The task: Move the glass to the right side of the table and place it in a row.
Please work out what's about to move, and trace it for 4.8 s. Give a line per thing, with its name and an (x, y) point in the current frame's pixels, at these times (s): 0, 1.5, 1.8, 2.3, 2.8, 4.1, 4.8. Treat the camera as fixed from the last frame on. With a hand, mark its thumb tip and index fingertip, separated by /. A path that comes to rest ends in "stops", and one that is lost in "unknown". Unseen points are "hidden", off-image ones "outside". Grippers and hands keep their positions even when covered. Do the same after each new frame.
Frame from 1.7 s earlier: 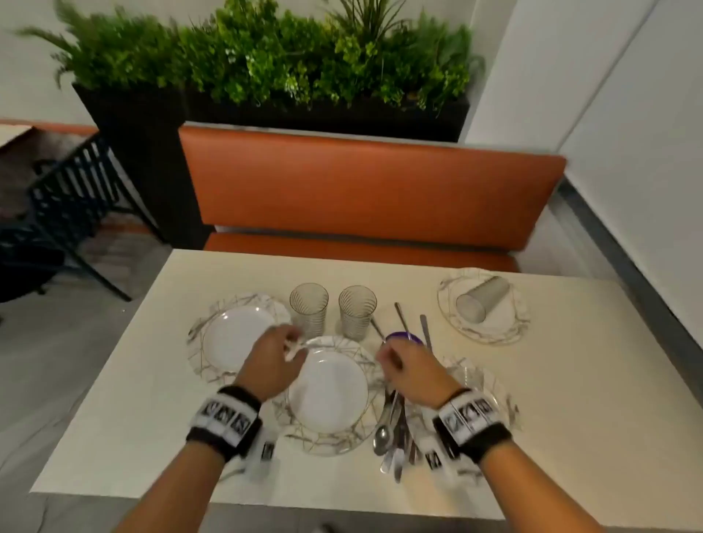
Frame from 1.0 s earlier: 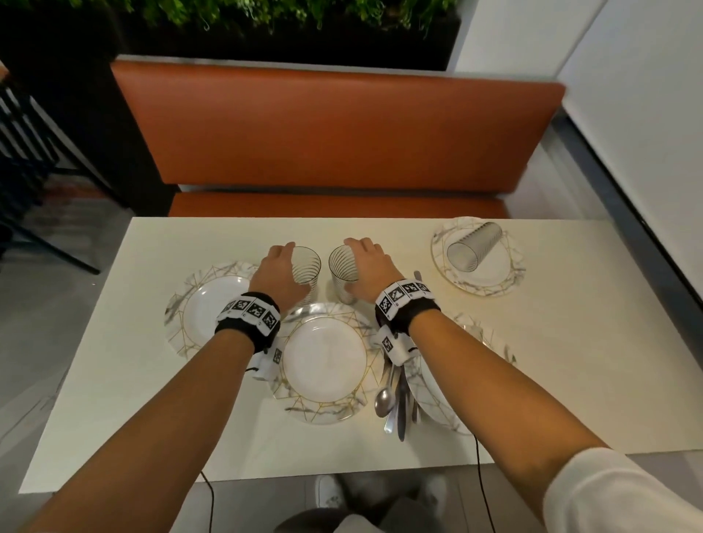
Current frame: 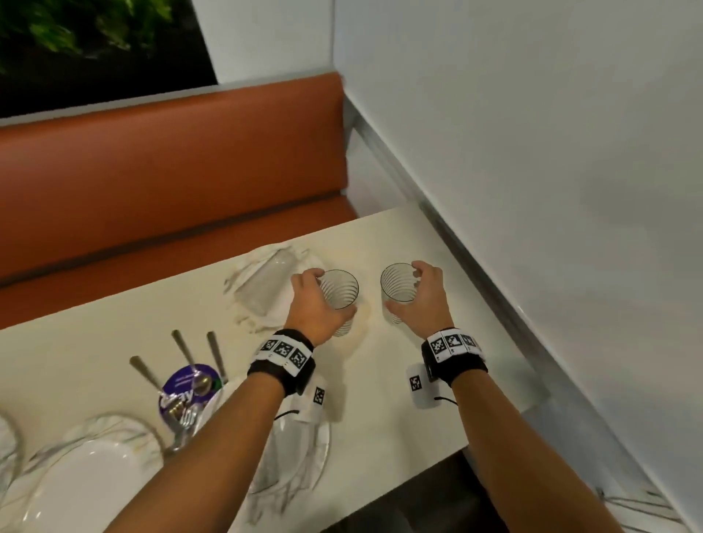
ribbed clear glass: (338, 297) (398, 250) stops
ribbed clear glass: (398, 289) (434, 238) stops
ribbed clear glass: (267, 280) (267, 280) (267, 280) (267, 280) (263, 290) (405, 340) (453, 299)
ribbed clear glass: (280, 453) (280, 453) (280, 453) (280, 453) (280, 453) (344, 334) (405, 297)
left hand: (355, 308)/(322, 274) (414, 272)/(369, 237) (372, 287)/(360, 274) (259, 343)/(264, 336) (217, 367)/(213, 362) (358, 361)/(329, 328) (420, 318)/(394, 290)
right hand: (385, 303)/(412, 267) (414, 267)/(439, 249) (416, 301)/(427, 286) (319, 327)/(310, 315) (273, 301)/(237, 283) (384, 353)/(420, 323) (434, 315)/(459, 297)

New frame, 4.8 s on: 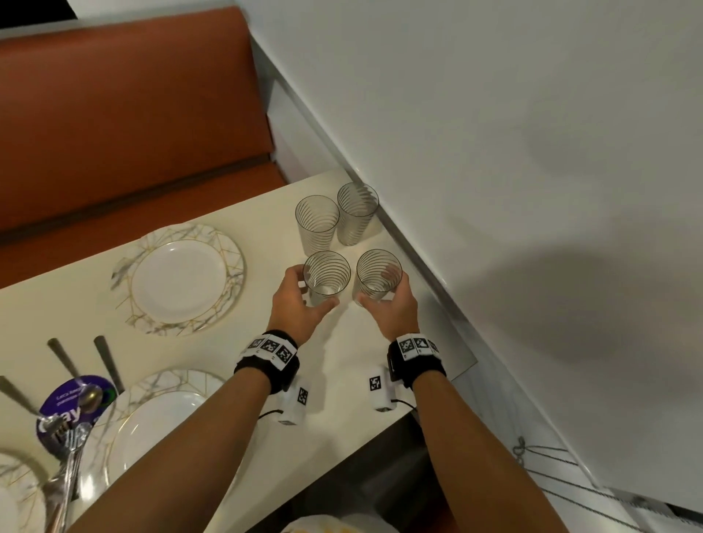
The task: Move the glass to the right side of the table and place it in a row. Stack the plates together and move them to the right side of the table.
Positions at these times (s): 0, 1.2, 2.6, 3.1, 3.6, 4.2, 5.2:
ribbed clear glass: (377, 276) (378, 243) stops
ribbed clear glass: (325, 278) (343, 259) stops
white plate with marbled rim: (163, 442) (163, 442) (162, 433) (117, 362) (80, 364) (78, 364) hidden
white plate with marbled rim: (178, 279) (178, 279) (178, 279) (178, 279) (187, 278) (199, 266) (89, 406)
left hand: (339, 300)/(311, 271) (315, 298)/(299, 281) (67, 437)/(74, 423) (24, 381)/(60, 370) outside outside outside
right hand: (356, 295)/(385, 272) (363, 293)/(383, 266) (221, 368)/(221, 352) (197, 321)/(203, 304) (226, 276)/(229, 258) (234, 248)/(239, 233) (130, 352)/(136, 333)

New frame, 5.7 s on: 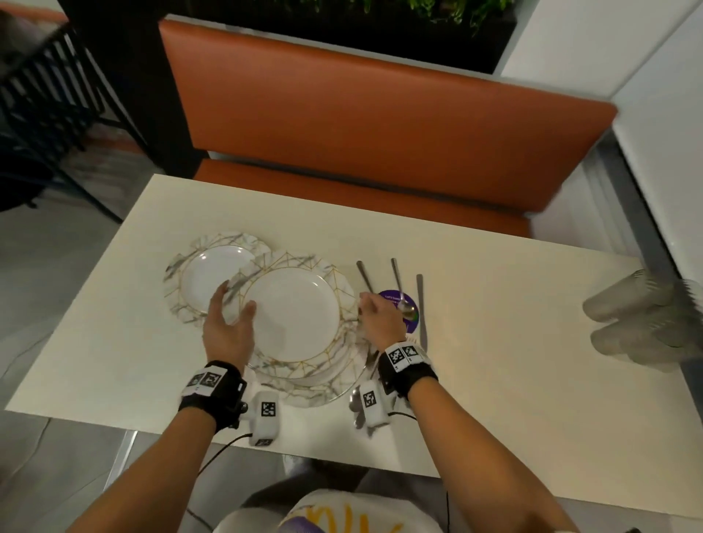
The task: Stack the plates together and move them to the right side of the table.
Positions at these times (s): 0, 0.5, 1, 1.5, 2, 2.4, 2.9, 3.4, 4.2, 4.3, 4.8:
white plate with marbled rim: (293, 313) (260, 306) (275, 293) hidden hidden hidden hidden hidden hidden hidden hidden
white plate with marbled rim: (313, 368) (321, 339) (377, 311) (312, 299) (248, 295) (174, 310) (163, 313) (213, 311) hidden hidden hidden
white plate with marbled rim: (216, 277) (216, 277) (216, 277) (216, 277) (216, 277) (233, 270) (260, 275) (315, 287) (286, 318) (291, 319) (373, 334)
left hand: (251, 301)/(227, 282) (217, 292)/(194, 267) (244, 269)/(234, 241) (247, 284)/(254, 264) (210, 282)/(183, 272) (123, 305)/(89, 293) (109, 308)/(76, 294) (171, 300)/(149, 283) (246, 321)/(217, 301) (252, 325)/(222, 303) (338, 324)/(319, 290)
right hand: (364, 301)/(358, 302) (360, 318)/(359, 319) (425, 274)/(415, 277) (373, 290)/(368, 280) (309, 277)/(308, 261) (272, 279)/(283, 268) (298, 267)/(296, 259) (357, 253)/(347, 240) (348, 304)/(347, 286) (353, 307)/(351, 290) (422, 342)/(437, 323)

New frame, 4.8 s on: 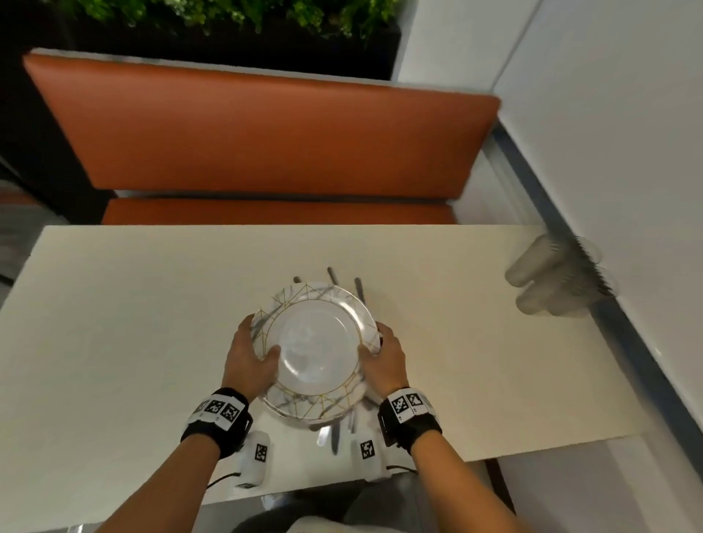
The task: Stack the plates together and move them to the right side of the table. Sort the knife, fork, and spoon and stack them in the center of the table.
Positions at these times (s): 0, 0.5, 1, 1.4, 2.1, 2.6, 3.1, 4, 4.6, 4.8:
white plate with marbled rim: (315, 348) (449, 349) (486, 352) (531, 361) (553, 360) stops
silver table knife: (360, 291) (360, 291) (360, 291) (360, 291) (360, 291) (360, 291) (360, 291) (361, 305) (337, 279) (309, 290)
left hand: (277, 348)/(251, 317) (420, 339)/(399, 305) (459, 345)/(437, 314) (497, 351)/(477, 325) (517, 353)/(502, 335) (472, 345)/(471, 345) (351, 352)/(357, 350) (301, 327)/(313, 323) (330, 289)/(335, 283) (308, 302)/(313, 311)
right hand: (363, 344)/(374, 322) (489, 360)/(495, 344) (527, 367)/(534, 352) (567, 374)/(578, 362) (593, 374)/(605, 362) (559, 368)/(560, 351) (405, 348)/(396, 343) (377, 335)/(381, 333) (340, 263)/(340, 263) (326, 264)/(327, 261)

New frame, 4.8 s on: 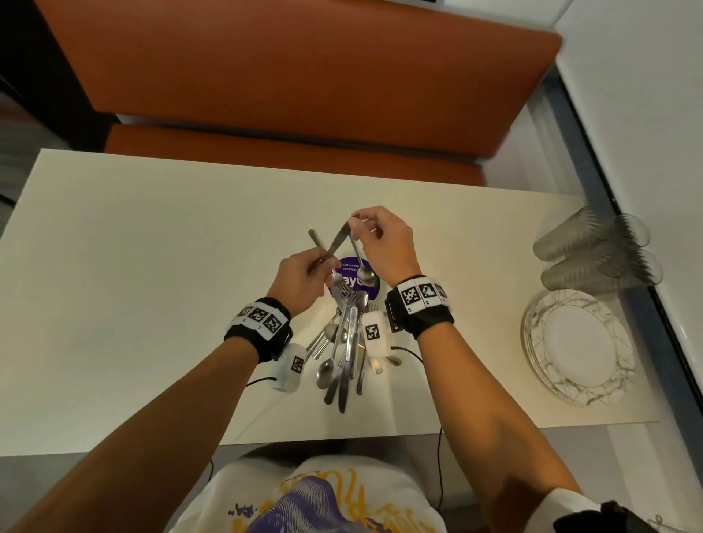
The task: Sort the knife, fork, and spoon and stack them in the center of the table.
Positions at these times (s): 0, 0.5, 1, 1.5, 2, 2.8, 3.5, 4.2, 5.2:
silver table knife: (333, 246) (303, 284) (306, 290) (315, 282) (341, 272) (283, 249) (318, 253) (342, 280) (321, 300)
silver table knife: (346, 371) (346, 371) (347, 363) (363, 328) (389, 266) (332, 266) (327, 265) (343, 280) (321, 300)
left hand: (331, 260)/(335, 269) (305, 298)/(303, 310) (308, 303)/(306, 317) (316, 300)/(321, 304) (347, 299)/(346, 292) (294, 244)/(302, 252) (319, 260)/(333, 266) (338, 275)/(357, 284) (338, 325)/(312, 335)
right hand: (356, 220)/(356, 217) (354, 317)/(356, 320) (347, 321)/(355, 322) (368, 293)/(369, 299) (400, 255)/(403, 252) (353, 289)/(344, 288) (328, 293)/(339, 286) (349, 254)/(352, 250) (349, 318)/(354, 317)

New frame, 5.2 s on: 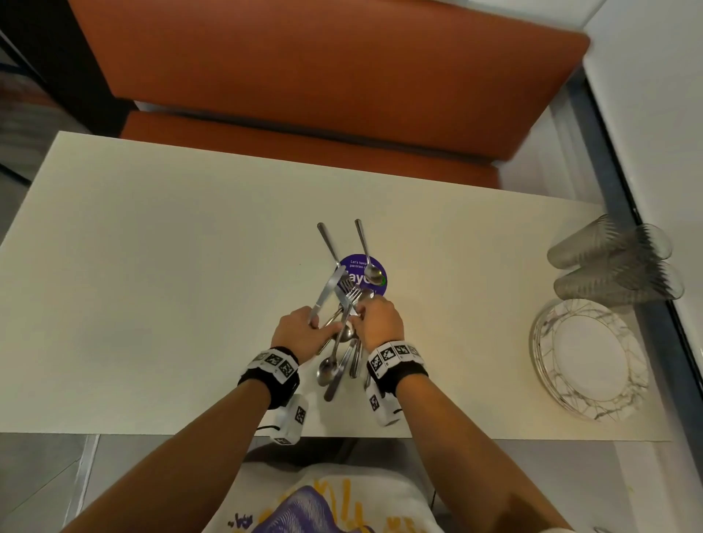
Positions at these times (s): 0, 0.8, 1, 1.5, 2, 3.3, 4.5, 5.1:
silver table knife: (325, 296) (312, 274) (312, 253) (267, 237) (293, 202) (356, 276) (340, 294) (332, 289)
silver table knife: (325, 296) (312, 274) (312, 253) (267, 237) (293, 202) (356, 276) (340, 294) (332, 289)
silver table knife: (357, 352) (367, 346) (372, 339) (338, 293) (349, 274) (360, 272) (340, 293) (333, 288)
silver table knife: (341, 370) (341, 370) (341, 370) (341, 370) (341, 370) (341, 370) (341, 370) (385, 320)
left hand: (341, 322)/(314, 331) (330, 302)/(315, 311) (342, 281)/(322, 288) (306, 266)/(282, 273) (330, 224)/(312, 245) (353, 278)/(357, 298) (345, 332)/(323, 325) (335, 314)/(317, 325)
right hand: (353, 315)/(358, 315) (364, 306)/(364, 307) (360, 305)/(360, 303) (358, 310)/(361, 303) (344, 269)/(341, 266) (374, 236)/(368, 223) (353, 324)/(367, 322) (373, 298)/(384, 312)

